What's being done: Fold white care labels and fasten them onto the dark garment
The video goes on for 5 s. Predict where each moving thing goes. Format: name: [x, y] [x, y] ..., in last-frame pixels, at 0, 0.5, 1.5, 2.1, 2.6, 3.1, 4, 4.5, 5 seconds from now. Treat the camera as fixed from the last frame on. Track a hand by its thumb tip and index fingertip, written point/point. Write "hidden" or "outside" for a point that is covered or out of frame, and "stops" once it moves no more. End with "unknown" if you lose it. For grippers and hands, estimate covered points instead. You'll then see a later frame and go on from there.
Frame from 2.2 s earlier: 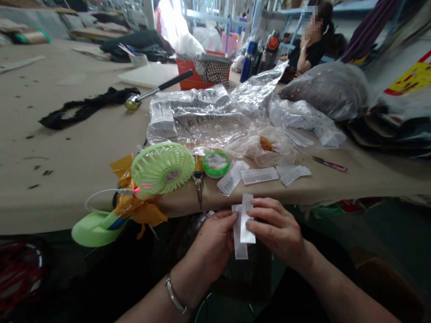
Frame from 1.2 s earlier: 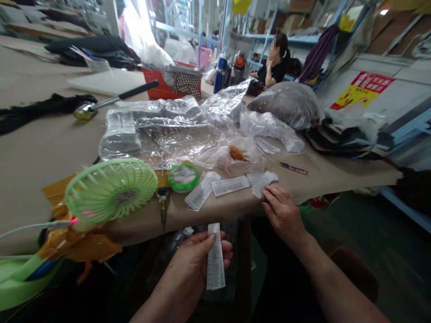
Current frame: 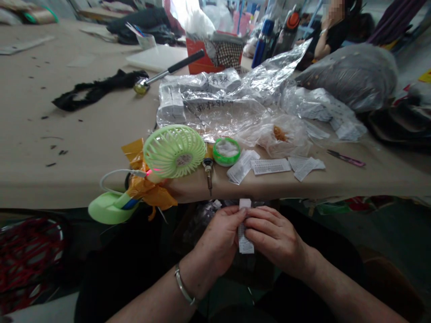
white care label stack: [244, 227] [251, 239] [240, 242] [233, 239] [214, 215] [212, 203] [212, 208] hidden hidden
white care label stack: hidden hidden hidden hidden hidden hidden hidden [243, 179] [245, 202]
left hand: [255, 208]/[256, 212] [260, 220]/[268, 229] [254, 225]/[257, 236] [244, 220]/[249, 228] [220, 218]/[226, 220] [208, 203]/[213, 206] [210, 209]/[215, 213] [226, 219]/[231, 220] [252, 195]/[253, 198]
right hand: [253, 239]/[244, 237] [254, 214]/[255, 214] [249, 229]/[241, 208] [242, 215]/[242, 217] [220, 210]/[222, 215] [217, 200]/[217, 205] [221, 207]/[218, 205] [247, 189]/[240, 184] [257, 218]/[248, 211]

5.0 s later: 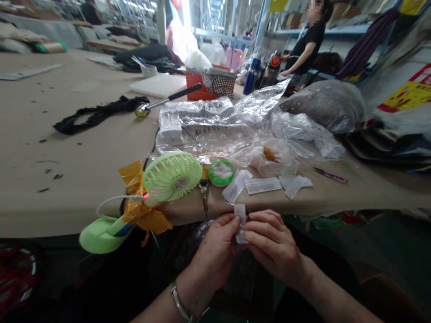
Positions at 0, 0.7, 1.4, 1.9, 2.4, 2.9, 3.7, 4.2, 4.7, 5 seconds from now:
white care label stack: [240, 223] [246, 235] [254, 235] [252, 241] [253, 239] [245, 238] [250, 258] [253, 276] [252, 276] [246, 268]
left hand: [246, 216]/[248, 218] [250, 222]/[254, 222] [262, 223]/[263, 223] [257, 224]/[258, 228] [264, 223]/[264, 225] [253, 221]/[252, 224] [261, 240]/[268, 251] [266, 261]/[274, 272] [260, 260]/[268, 272] [254, 253]/[259, 269]
right hand: [252, 240]/[244, 233] [269, 208]/[263, 207] [256, 248]/[251, 250] [296, 204]/[292, 193] [263, 251]/[256, 251] [252, 253]/[245, 253] [255, 232]/[258, 236] [272, 273]/[248, 254] [259, 259]/[244, 244] [253, 246]/[245, 227]

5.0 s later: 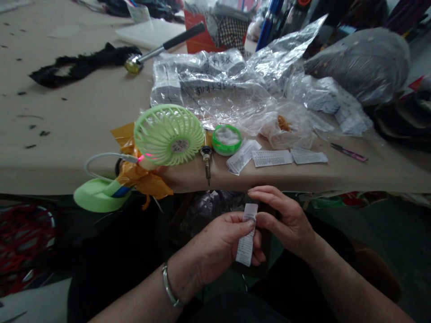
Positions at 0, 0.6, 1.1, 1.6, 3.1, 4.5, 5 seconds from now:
white care label stack: [247, 235] [234, 230] [213, 202] [208, 194] hidden hidden hidden
white care label stack: hidden hidden hidden hidden [241, 168] [255, 205] [250, 209]
left hand: [257, 222]/[261, 237] [245, 214]/[251, 223] [217, 207]/[224, 209] [204, 194]/[210, 197] [222, 203]/[226, 207] [261, 191]/[266, 192] [262, 194]/[262, 198]
right hand: [257, 216]/[249, 197] [241, 205]/[241, 207] [219, 197]/[221, 203] [214, 191]/[213, 197] [247, 180]/[240, 178] [263, 213]/[257, 214] [288, 187]/[291, 167]

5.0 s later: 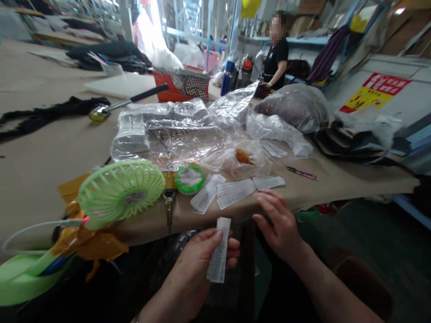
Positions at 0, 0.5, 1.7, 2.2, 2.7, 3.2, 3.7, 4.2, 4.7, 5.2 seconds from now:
white care label stack: [219, 250] [221, 254] [211, 260] [222, 283] [209, 279] [199, 286] [192, 288] [184, 301] [178, 295] [171, 255]
left hand: [230, 232]/[231, 234] [232, 235]/[231, 238] [220, 238]/[223, 242] [229, 257]/[239, 270] [219, 257]/[227, 267] [210, 258]/[217, 268] [202, 263]/[207, 270] [202, 274]/[207, 280] [191, 263]/[198, 272] [177, 257]/[184, 261]
right hand: [252, 219]/[251, 200] [274, 206]/[267, 198] [220, 279]/[210, 272] [234, 272]/[217, 254] [219, 260]/[210, 237] [208, 252]/[208, 249] [204, 260]/[199, 245] [194, 273]/[184, 252] [187, 256]/[187, 252] [175, 248]/[180, 253]

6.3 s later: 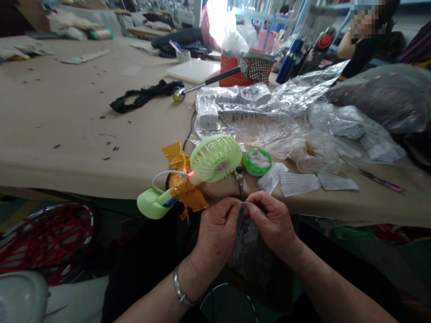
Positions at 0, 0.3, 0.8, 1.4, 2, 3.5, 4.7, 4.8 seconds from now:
white care label stack: hidden hidden hidden [274, 181] [270, 224] [278, 233] stops
left hand: [240, 206]/[246, 211] [240, 211]/[247, 217] [233, 222]/[236, 216] [242, 231]/[246, 230] [275, 206]/[280, 211] [290, 217]/[289, 218] stops
right hand: [248, 204]/[247, 210] [248, 212]/[246, 213] [263, 169]/[262, 158] [271, 201]/[267, 191] [283, 244]/[274, 243] [308, 227]/[306, 210] [287, 250]/[277, 251] [287, 250]/[277, 250]

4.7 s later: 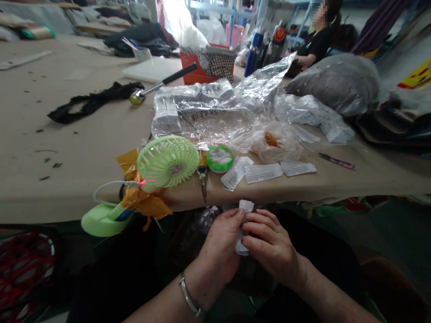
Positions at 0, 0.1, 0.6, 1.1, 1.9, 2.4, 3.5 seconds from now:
white care label stack: [244, 228] [243, 229] [244, 235] [242, 247] [234, 246] [223, 247] [206, 211]
left hand: [253, 211]/[251, 212] [253, 211]/[251, 213] [251, 216]/[257, 221] [254, 227]/[258, 241] [246, 228]/[250, 242] [238, 228]/[240, 237] [204, 213]/[209, 216]
right hand: [250, 242]/[242, 244] [250, 242]/[242, 244] [257, 219]/[258, 212] [249, 224]/[244, 215] [245, 229]/[236, 210] [233, 228]/[225, 211] [211, 208]/[211, 214]

